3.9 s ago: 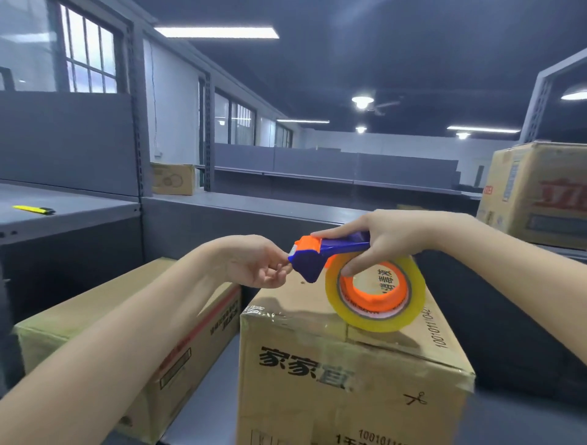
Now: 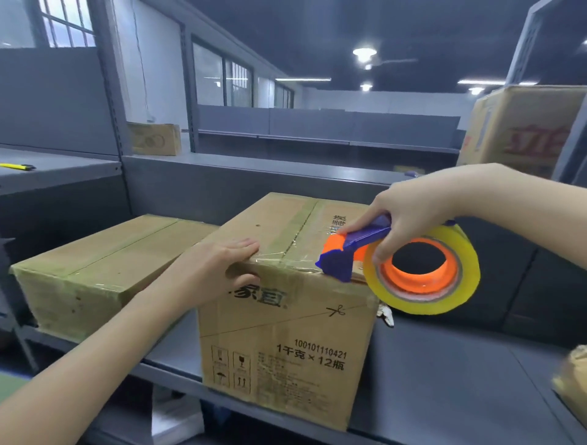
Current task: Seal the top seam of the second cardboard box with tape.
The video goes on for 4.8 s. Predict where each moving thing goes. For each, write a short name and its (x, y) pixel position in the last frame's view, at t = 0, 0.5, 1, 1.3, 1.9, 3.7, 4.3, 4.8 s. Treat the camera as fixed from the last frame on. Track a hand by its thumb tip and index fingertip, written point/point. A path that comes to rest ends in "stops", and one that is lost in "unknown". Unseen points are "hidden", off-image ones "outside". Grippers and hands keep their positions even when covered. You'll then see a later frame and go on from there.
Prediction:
orange and blue tape dispenser with yellow tape roll: (405, 263) (418, 275) (433, 289) (436, 299) (474, 320) (411, 346) (461, 291) (339, 219)

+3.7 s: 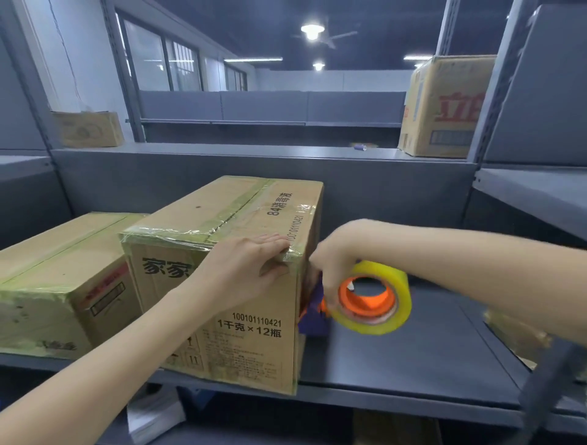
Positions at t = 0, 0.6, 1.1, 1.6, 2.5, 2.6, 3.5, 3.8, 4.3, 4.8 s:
orange and blue tape dispenser with yellow tape roll: (358, 297) (395, 244) (283, 190) (237, 197) (251, 201) stops
left hand: (283, 270)/(288, 243) (299, 283)/(289, 254) (287, 268)/(282, 248) (111, 209)/(115, 222) (137, 239)/(138, 253) (135, 243)/(120, 267) (160, 247)/(171, 228) (170, 247)/(175, 228) (257, 252)/(266, 235) (315, 240)/(323, 229)
right hand: (329, 305)/(317, 290) (352, 236)/(336, 219) (268, 191)/(255, 154) (229, 208)/(219, 167) (138, 243)/(133, 226) (140, 249)/(131, 225) (195, 246)/(175, 225) (210, 247)/(188, 223) (314, 239)/(293, 226) (322, 262)/(312, 240)

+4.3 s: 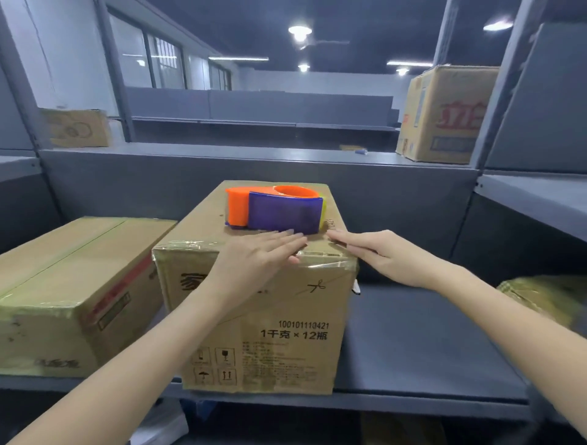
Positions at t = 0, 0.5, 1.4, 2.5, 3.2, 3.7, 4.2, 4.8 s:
tall cardboard box with black Chinese print: (261, 289) (261, 289) (261, 289) (261, 289) (261, 289) (261, 289) (269, 293) (275, 296)
left hand: (289, 262)/(297, 244) (353, 250)/(358, 237) (352, 263)/(348, 239) (360, 271)/(347, 240) (353, 263)/(349, 242) (300, 243)/(306, 238) (196, 230)/(214, 222) (278, 268)/(301, 262)
right hand: (348, 247)/(324, 234) (354, 271)/(341, 248) (350, 270)/(340, 241) (346, 275)/(346, 235) (344, 280)/(346, 233) (342, 264)/(332, 234) (219, 240)/(222, 240) (296, 234)/(298, 246)

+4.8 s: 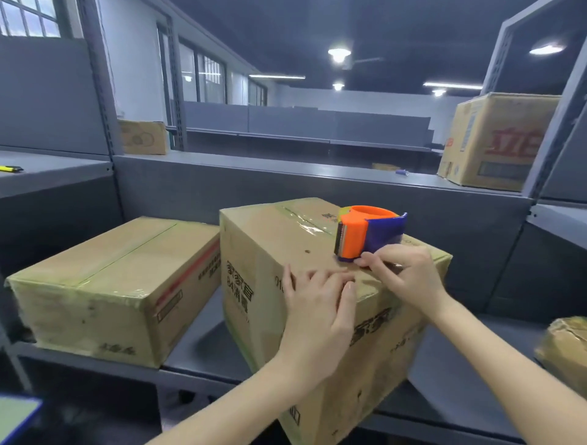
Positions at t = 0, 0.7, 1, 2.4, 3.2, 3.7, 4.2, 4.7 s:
orange and blue tape dispenser with yellow tape roll: (369, 232) (369, 232) (369, 232) (369, 232) (369, 232) (348, 198) (345, 198) (392, 194)
tall cardboard box with black Chinese print: (330, 307) (322, 310) (317, 321) (327, 316) (344, 302) stops
left hand: (350, 280)/(363, 277) (286, 243)/(291, 234) (325, 266)/(322, 252) (271, 245)/(282, 241) (333, 279)/(331, 246) (343, 211)/(334, 200) (347, 199)/(337, 202) (372, 182)/(380, 191)
right hand: (359, 250)/(357, 261) (301, 287)/(314, 278) (399, 308)/(372, 274) (252, 297)/(274, 264) (395, 276)/(362, 247) (388, 259)/(365, 245) (387, 257)/(369, 243) (387, 221)/(412, 185)

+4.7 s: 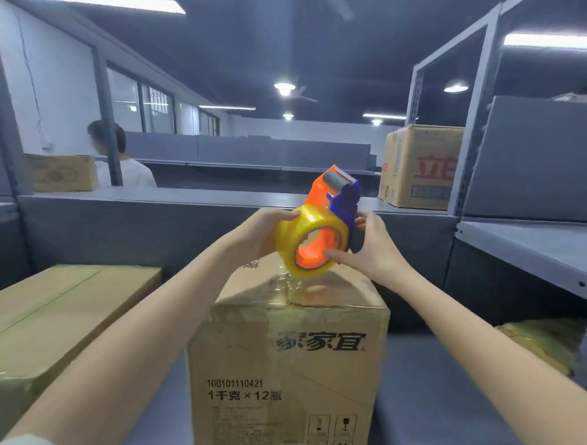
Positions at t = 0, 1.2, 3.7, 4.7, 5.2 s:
orange and blue tape dispenser with yellow tape roll: (320, 228) (299, 264) hidden hidden hidden
left hand: (302, 215)/(312, 223) (273, 238)/(271, 250) (191, 320)/(167, 350) (211, 320)/(218, 297) (219, 322)/(223, 289)
right hand: (322, 254)/(344, 215) (314, 245)/(279, 197) unknown

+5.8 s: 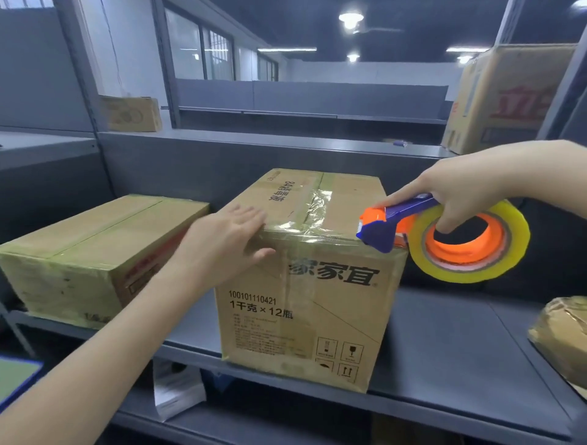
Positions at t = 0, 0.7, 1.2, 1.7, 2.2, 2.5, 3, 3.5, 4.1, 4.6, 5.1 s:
orange and blue tape dispenser with yellow tape roll: (451, 237) (411, 257) (493, 298) (468, 306) (507, 309) (558, 324) (460, 325) (458, 306) (445, 308) (388, 182) (292, 193)
left hand: (276, 249)/(263, 221) (283, 261)/(292, 229) (288, 264)/(292, 226) (364, 294)/(370, 253) (349, 275)/(381, 244) (354, 275)/(381, 248) (350, 283)/(376, 249) (355, 287)/(378, 250) (360, 256)/(365, 259) (360, 248)/(346, 248) (194, 208)/(197, 218)
right hand: (425, 232)/(365, 205) (387, 243)/(330, 206) (471, 288)/(420, 235) (435, 307)/(388, 244) (482, 298)/(428, 238) (528, 311)/(458, 248) (412, 323)/(368, 270) (416, 310)/(364, 275) (417, 296)/(375, 266) (378, 175)/(370, 141) (279, 201)/(268, 161)

